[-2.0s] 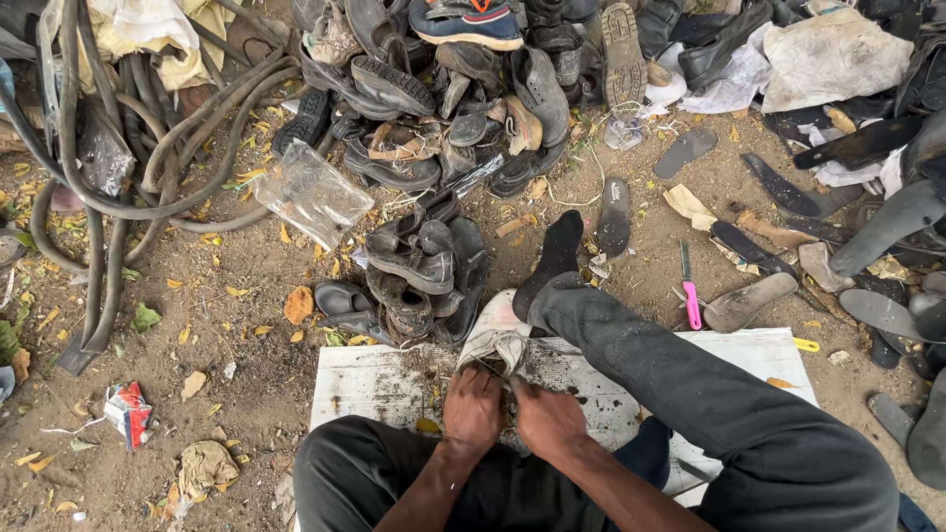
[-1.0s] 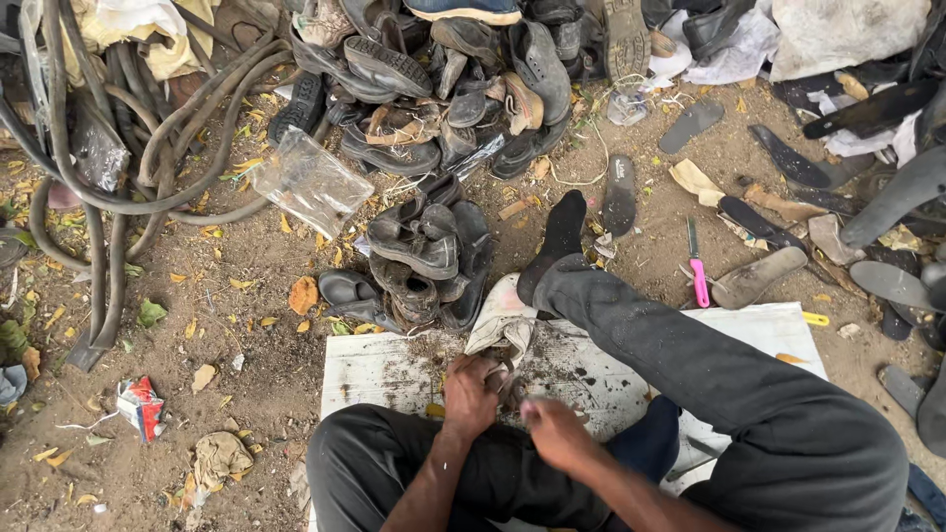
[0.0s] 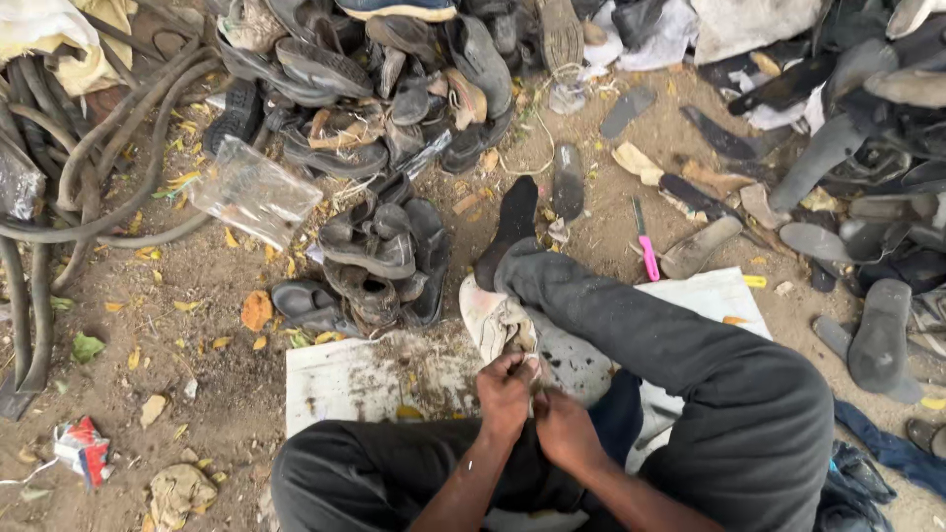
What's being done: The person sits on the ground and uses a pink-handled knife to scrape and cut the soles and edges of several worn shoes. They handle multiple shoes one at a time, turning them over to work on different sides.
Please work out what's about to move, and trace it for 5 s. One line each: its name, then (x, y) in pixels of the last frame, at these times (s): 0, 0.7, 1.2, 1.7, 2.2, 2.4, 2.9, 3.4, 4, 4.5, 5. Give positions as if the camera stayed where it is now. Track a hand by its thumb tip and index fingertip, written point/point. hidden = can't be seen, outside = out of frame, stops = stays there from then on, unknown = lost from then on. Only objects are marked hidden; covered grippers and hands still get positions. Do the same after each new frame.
pink-handled knife: (537, 402) (539, 419) (565, 397) (525, 350) (512, 380) (506, 379) (511, 377) (505, 396) (505, 425) (521, 411) (530, 458)
white canvas shoe (upper): (498, 325) (515, 335) (512, 338) (455, 366) (441, 374) (444, 364) (459, 347) (457, 350) (478, 340) (480, 330) (488, 340)
left hand: (531, 367)/(533, 365) (545, 349)/(544, 348) (550, 372)/(549, 369) (512, 341)/(510, 339) (489, 331)/(490, 335) (484, 329)/(487, 332) (479, 318)/(465, 340) (459, 324)/(459, 325) (495, 358)/(468, 329) (505, 348)/(471, 324) (500, 336)/(472, 318)
right hand: (540, 417)/(537, 419) (534, 425)/(532, 430) (560, 398)/(555, 406) (532, 364)/(530, 368) (511, 382)/(508, 381) (506, 387)/(502, 386) (510, 382)/(506, 380) (507, 402)/(506, 400) (503, 429)/(503, 426) (520, 419)/(522, 417) (526, 450)/(528, 443)

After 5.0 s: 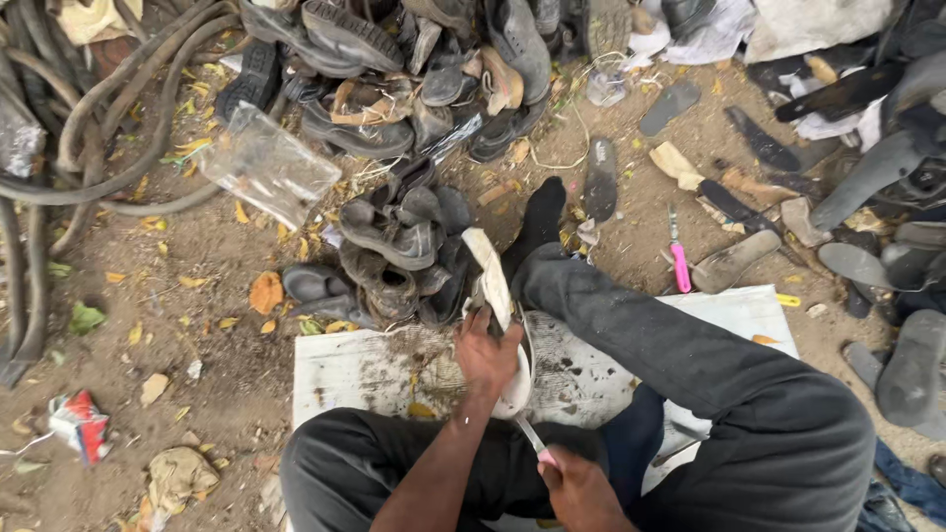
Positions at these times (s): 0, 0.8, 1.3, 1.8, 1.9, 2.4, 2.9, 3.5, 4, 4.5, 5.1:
pink-handled knife: (538, 448) (545, 435) (568, 401) (487, 309) (484, 306) (484, 313) (472, 326) hidden hidden (503, 387) (573, 334)
white canvas shoe (upper): (501, 325) (496, 323) (478, 347) (472, 363) (472, 363) (471, 388) (473, 395) (468, 402) (467, 413) (753, 109) hidden
white-rimmed shoe sole: hidden (544, 347) (523, 348) (525, 363) (522, 359) (534, 372) (524, 358) (524, 344) (518, 340) (518, 340) (493, 378)
left hand: (514, 321)/(486, 301) (483, 308)/(492, 305) (472, 345)/(472, 333) (449, 365)/(422, 350) (442, 354)/(409, 332) (472, 334)/(465, 341) (478, 347)/(468, 347) (470, 347)/(458, 347) (444, 375)/(431, 374) (832, 337)/(849, 301) (466, 351)/(465, 357)
right hand: (535, 440)/(536, 432) (541, 439)/(545, 428) (568, 433)/(570, 413) (514, 331)/(501, 307) (521, 339)/(503, 309) (510, 325)/(483, 310) (520, 352)/(496, 323) (551, 400)/(529, 367) (569, 457)/(543, 427) (543, 421)/(536, 396) (582, 366)/(580, 340)

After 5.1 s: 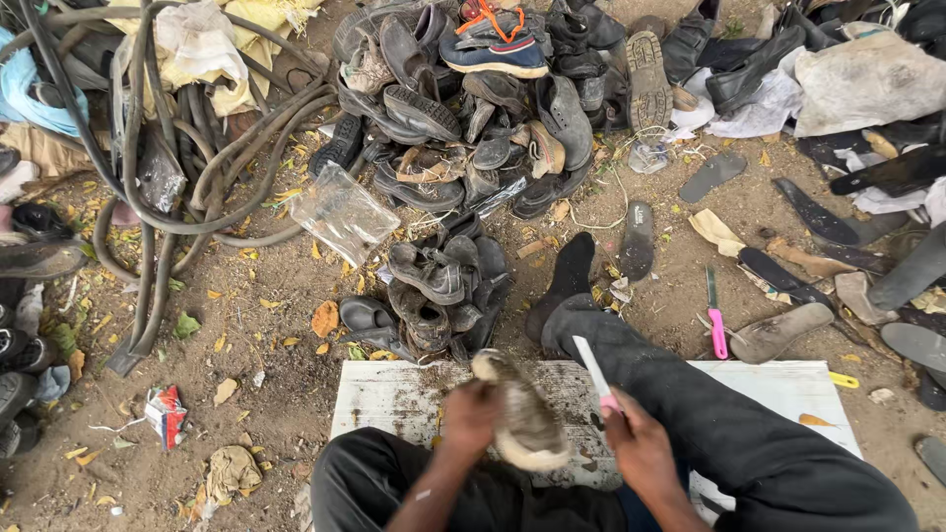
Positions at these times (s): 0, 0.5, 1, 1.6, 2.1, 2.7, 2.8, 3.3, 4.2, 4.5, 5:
pink-handled knife: (597, 378) (570, 387) (555, 385) (553, 395) (551, 392) (528, 393) (520, 382) (517, 398) (520, 433) (533, 411) (539, 402)
white-rimmed shoe sole: (519, 414) (506, 354) hidden hidden hidden hidden hidden hidden hidden hidden hidden
black shoe with pale lining: (486, 293) (486, 293) (481, 270) (505, 352) (494, 348) (495, 346) (496, 344) (494, 343) (496, 352) (503, 361) (508, 345)
left hand: (496, 385)/(495, 391) (507, 352)/(493, 337) (486, 315)/(463, 296) (505, 392)/(481, 369) (500, 370)/(484, 377) (500, 366)/(482, 374) (501, 367)/(482, 374) (502, 369)/(482, 380) (494, 388)/(489, 372) (527, 370)/(507, 359) (522, 353)/(512, 358)
right hand: (603, 410)/(604, 386) (578, 417)/(580, 393) (565, 412)/(563, 391) (563, 427)/(565, 399) (559, 401)/(559, 389) (533, 400)/(528, 391) (516, 385)/(512, 381) (522, 407)/(517, 397) (520, 436)/(517, 433) (536, 412)/(534, 409) (535, 420)/(533, 422)

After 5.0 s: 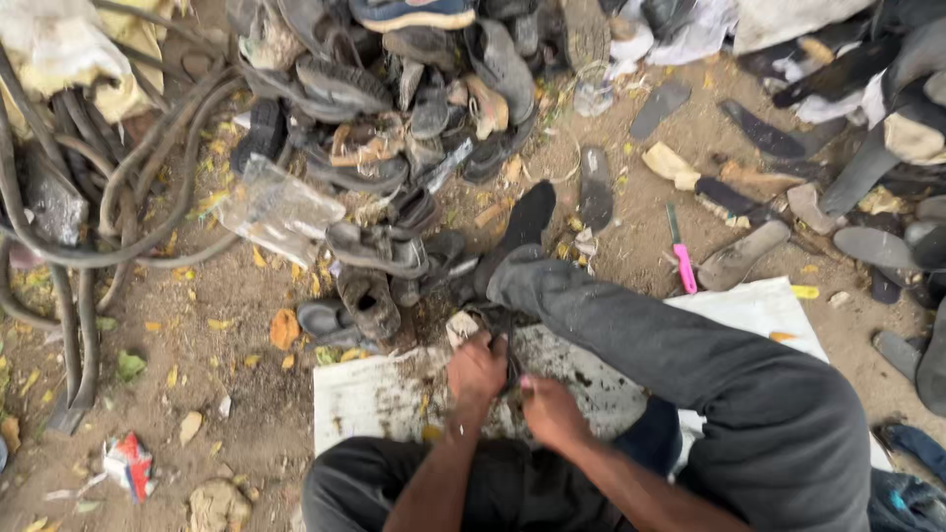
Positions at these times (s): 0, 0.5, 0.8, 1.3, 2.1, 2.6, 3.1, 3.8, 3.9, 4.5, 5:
pink-handled knife: (523, 380) (522, 413) (532, 422) (527, 406) (524, 408) (549, 416) (558, 372) (510, 376) (510, 380) (494, 376) (514, 383)
black shoe with pale lining: (485, 337) (482, 341) (488, 343) (492, 352) (504, 338) (465, 350) (463, 386) (431, 387) (434, 386) (436, 379) (455, 352)
left hand: (500, 337)/(490, 343) (504, 333)/(497, 341) (507, 328)/(501, 347) (511, 329)/(508, 346) (508, 323)/(512, 324) (525, 389)/(516, 382) (527, 348)/(518, 349) (488, 337)/(476, 356) (486, 334)/(473, 354) (457, 334)/(458, 354) (462, 308)/(463, 308)
right hand: (522, 399)/(520, 401) (527, 423)/(524, 421) (530, 426)/(525, 406) (529, 421)/(522, 411) (523, 418)/(517, 421) (540, 422)/(540, 415) (559, 384)/(557, 386) (513, 381)/(510, 383) (511, 388)/(513, 377) (502, 404)/(496, 389) (514, 393)/(515, 386)

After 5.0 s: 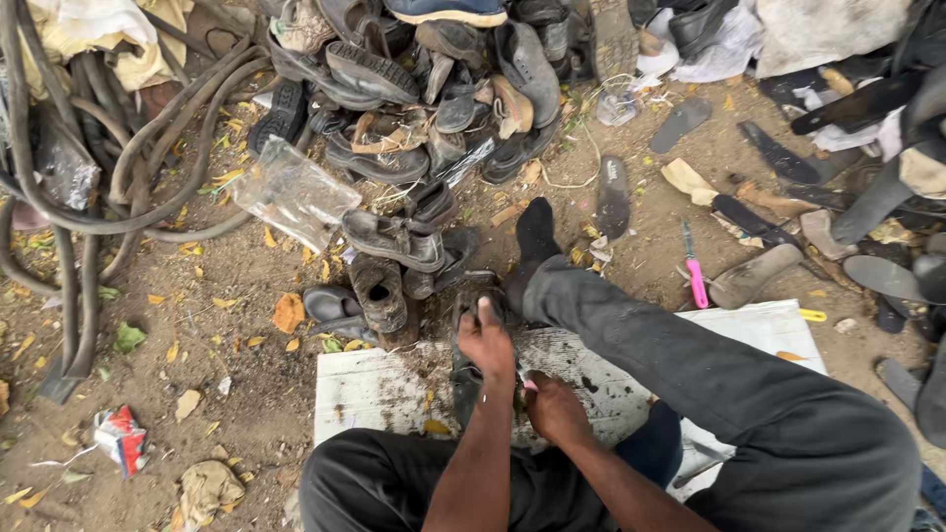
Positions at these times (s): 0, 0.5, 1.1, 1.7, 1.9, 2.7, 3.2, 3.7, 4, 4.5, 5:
pink-handled knife: (528, 383) (518, 375) (504, 419) (533, 394) (526, 403) (534, 426) (527, 423) (508, 422) (523, 433) (543, 445) (574, 465)
black shoe with pale lining: (473, 347) (464, 338) (465, 343) (473, 346) (473, 350) (477, 331) (474, 332) (475, 332) (475, 333) (464, 349) (435, 377)
left hand: (484, 304)/(484, 304) (493, 348)/(486, 345) (459, 331)/(458, 325) (463, 330)/(445, 328) (469, 342)/(416, 311) (497, 345)/(446, 319) (487, 344)/(443, 322) (471, 343)/(444, 334) (461, 350)/(467, 346) (446, 373)/(458, 360) (428, 385)/(441, 392)
right hand: (527, 393)/(528, 385) (521, 389)/(517, 384) (507, 431)/(508, 427) (537, 408)/(539, 412) (528, 411)/(527, 403) (532, 433)/(537, 441) (522, 440)/(520, 441) (512, 447)/(506, 445) (521, 454)/(520, 457) (534, 454)/(536, 445) (580, 476)/(576, 455)

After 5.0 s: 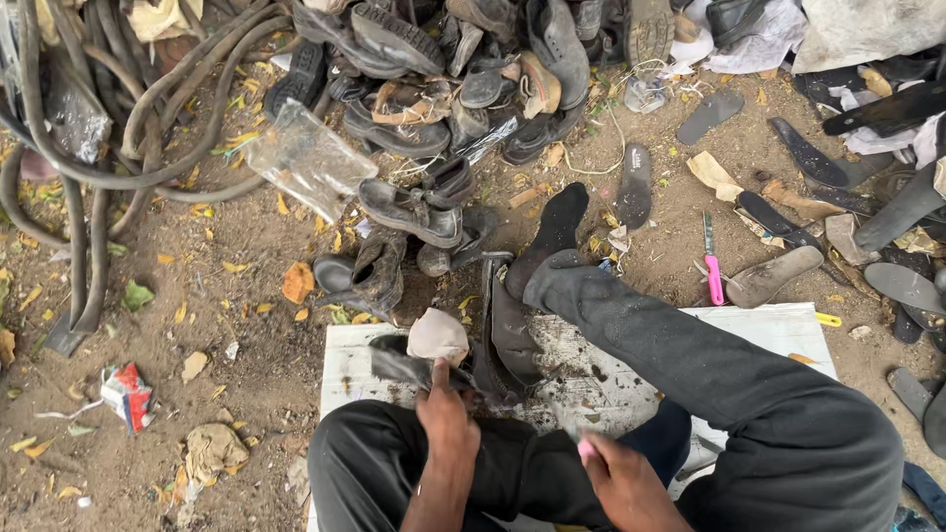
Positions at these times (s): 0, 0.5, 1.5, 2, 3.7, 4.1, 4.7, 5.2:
pink-handled knife: (582, 445) (517, 341) (555, 359) (488, 351) (557, 343) (578, 332) (560, 327) (573, 320)
black shoe with pale lining: (446, 352) (437, 356) (450, 357) (452, 375) hidden hidden hidden hidden
black shoe sole: (508, 332) (508, 332) (508, 332) (513, 325) (505, 321) (118, 275) hidden hidden
dusty black strap shoe: (411, 214) (411, 214) (411, 214) (411, 214) (411, 214) (411, 214) (421, 201) (465, 344)
left hand: (440, 358)/(451, 367) (437, 358)/(407, 363) (508, 367)/(484, 335) (516, 404)/(484, 360) (501, 341)/(489, 349) (186, 357)/(205, 341) (456, 223)/(438, 209) (481, 386)/(455, 360)
right hand: (588, 455)/(584, 436) (514, 357)/(522, 337) (569, 377)/(565, 364) (513, 364)/(501, 361) (578, 371)/(572, 347) (598, 363)/(597, 337) (583, 355)/(577, 332) (588, 350)/(587, 326)

